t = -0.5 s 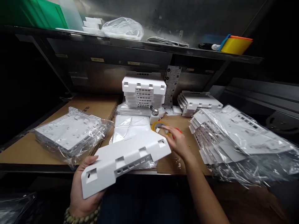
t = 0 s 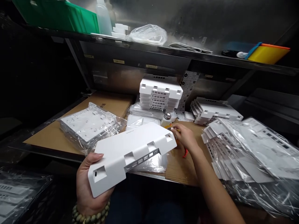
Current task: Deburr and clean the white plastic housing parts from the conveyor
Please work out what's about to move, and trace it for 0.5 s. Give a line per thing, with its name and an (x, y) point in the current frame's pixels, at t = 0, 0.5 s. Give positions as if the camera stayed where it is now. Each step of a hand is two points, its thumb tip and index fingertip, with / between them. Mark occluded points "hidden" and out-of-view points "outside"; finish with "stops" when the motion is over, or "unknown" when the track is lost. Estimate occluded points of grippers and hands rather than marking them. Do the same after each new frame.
right hand: (174, 130)/(172, 129) (151, 163)/(151, 157)

